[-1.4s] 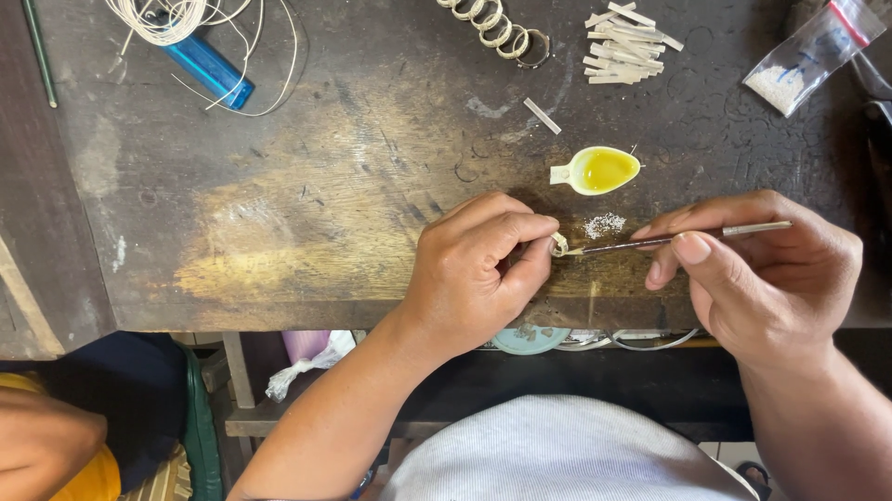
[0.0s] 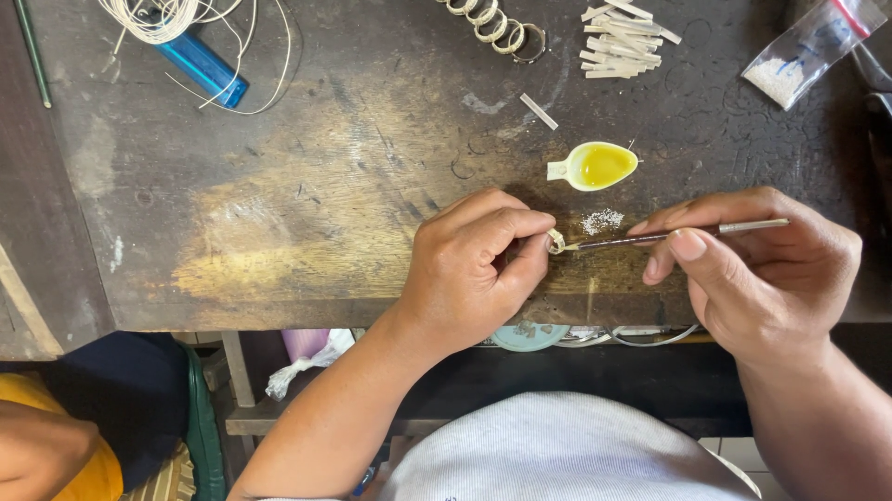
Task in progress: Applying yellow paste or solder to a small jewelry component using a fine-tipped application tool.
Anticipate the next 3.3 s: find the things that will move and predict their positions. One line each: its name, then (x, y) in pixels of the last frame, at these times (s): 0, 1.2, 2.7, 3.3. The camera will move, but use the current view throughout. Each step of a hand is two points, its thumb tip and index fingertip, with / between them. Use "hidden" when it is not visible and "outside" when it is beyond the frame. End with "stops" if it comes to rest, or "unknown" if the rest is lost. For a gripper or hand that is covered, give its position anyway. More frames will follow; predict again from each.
fine brush with brown and silver handle: (676, 235) (677, 235) (673, 240) (709, 232)
right hand: (675, 235)/(670, 224) (676, 232)/(669, 224) (673, 242)/(673, 232) (719, 228)/(712, 224)

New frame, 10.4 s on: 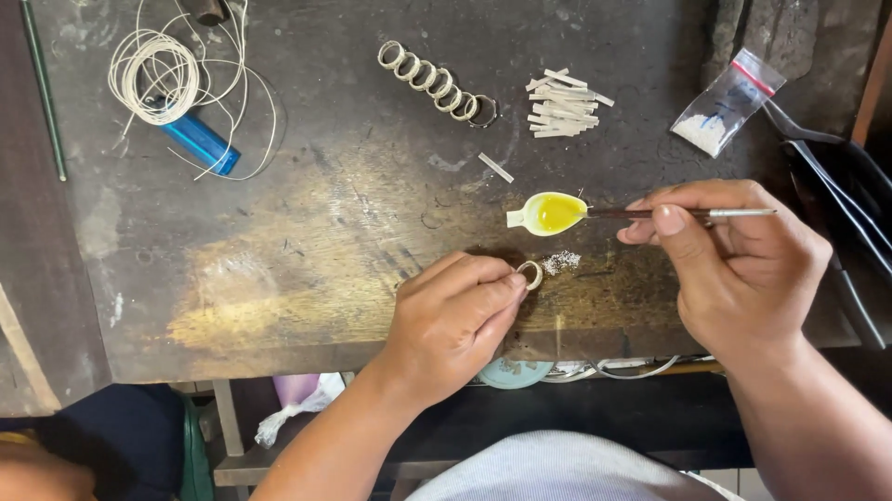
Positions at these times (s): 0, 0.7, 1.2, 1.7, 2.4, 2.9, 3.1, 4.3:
fine brush with brown and silver handle: (677, 213) (666, 212) (685, 239) (653, 266) (633, 265) (636, 263) (636, 265) (659, 222)
right hand: (659, 203)/(661, 208) (646, 195)/(646, 206) (669, 226)/(664, 229) (642, 261)/(637, 260) (623, 261)/(618, 256) (624, 258)/(618, 253) (625, 259)/(620, 254) (640, 211)/(644, 212)

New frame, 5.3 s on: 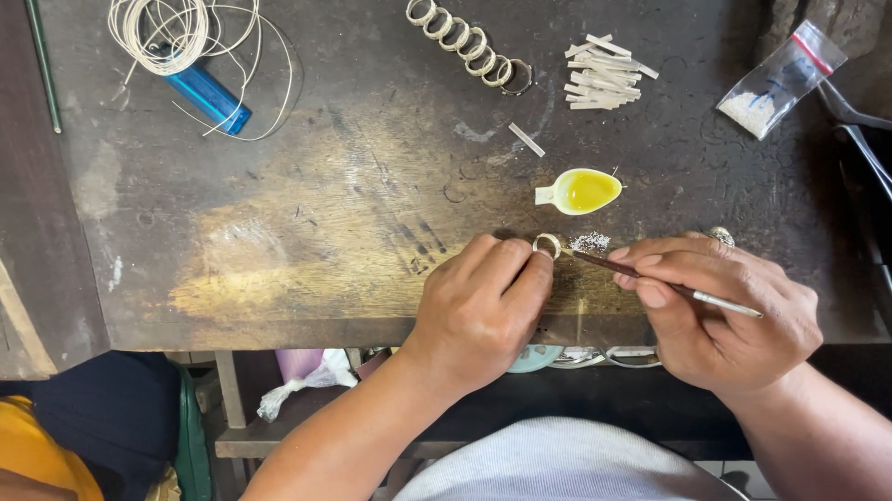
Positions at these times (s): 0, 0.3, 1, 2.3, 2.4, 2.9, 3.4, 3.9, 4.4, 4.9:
silver ring: (546, 246) (547, 246) (548, 247) (553, 253) (553, 258) stops
fine brush with brown and silver handle: (662, 283) (658, 281) (655, 294) (707, 218) (702, 221) (703, 225) (676, 246) stops
left hand: (533, 262)/(542, 258) (534, 262)/(542, 257) (535, 260)/(543, 257) (550, 263)/(545, 273) (550, 263)/(546, 275) (549, 265)/(545, 279) (545, 275)/(544, 284) stops
right hand: (641, 279)/(644, 270) (634, 277)/(642, 269) (637, 280)/(639, 274) (693, 206)/(691, 213) (688, 206)/(688, 212) (693, 212)/(693, 218) (680, 244)/(681, 281) (668, 249)/(657, 239) (669, 256)/(662, 240) (669, 256)/(662, 239)

